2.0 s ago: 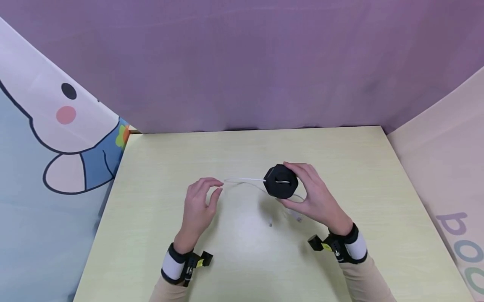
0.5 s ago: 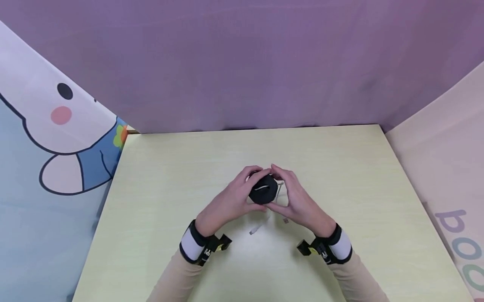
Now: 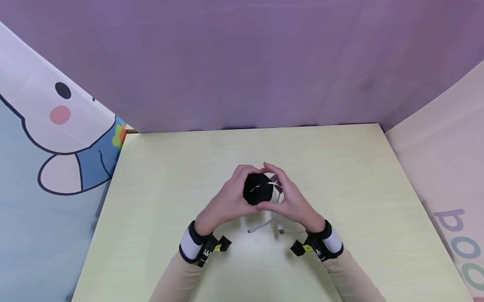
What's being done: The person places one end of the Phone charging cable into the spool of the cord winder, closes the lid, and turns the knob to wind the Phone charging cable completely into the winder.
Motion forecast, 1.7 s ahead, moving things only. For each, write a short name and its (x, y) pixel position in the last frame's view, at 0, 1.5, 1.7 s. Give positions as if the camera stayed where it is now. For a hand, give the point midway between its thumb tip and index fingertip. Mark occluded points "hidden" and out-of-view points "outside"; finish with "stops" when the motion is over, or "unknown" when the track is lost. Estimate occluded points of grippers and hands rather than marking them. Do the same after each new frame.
black cord winder: (258, 189) (240, 169) (235, 169)
white phone charging cable: (275, 186) (256, 181) (257, 179)
left hand: (261, 190) (240, 167) (234, 167)
right hand: (259, 184) (246, 215) (257, 213)

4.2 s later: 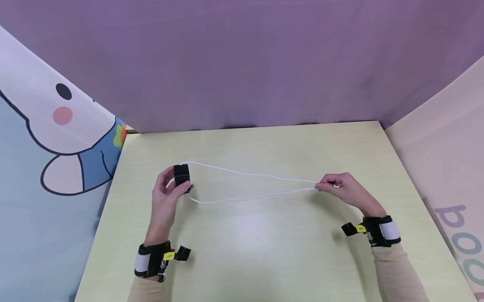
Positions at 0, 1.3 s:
right hand: (318, 189) (333, 170)

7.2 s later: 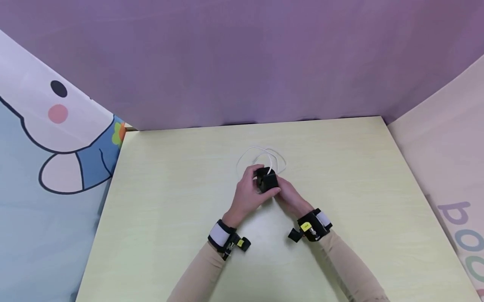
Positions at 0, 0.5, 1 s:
left hand: (268, 178) (265, 177) (256, 176)

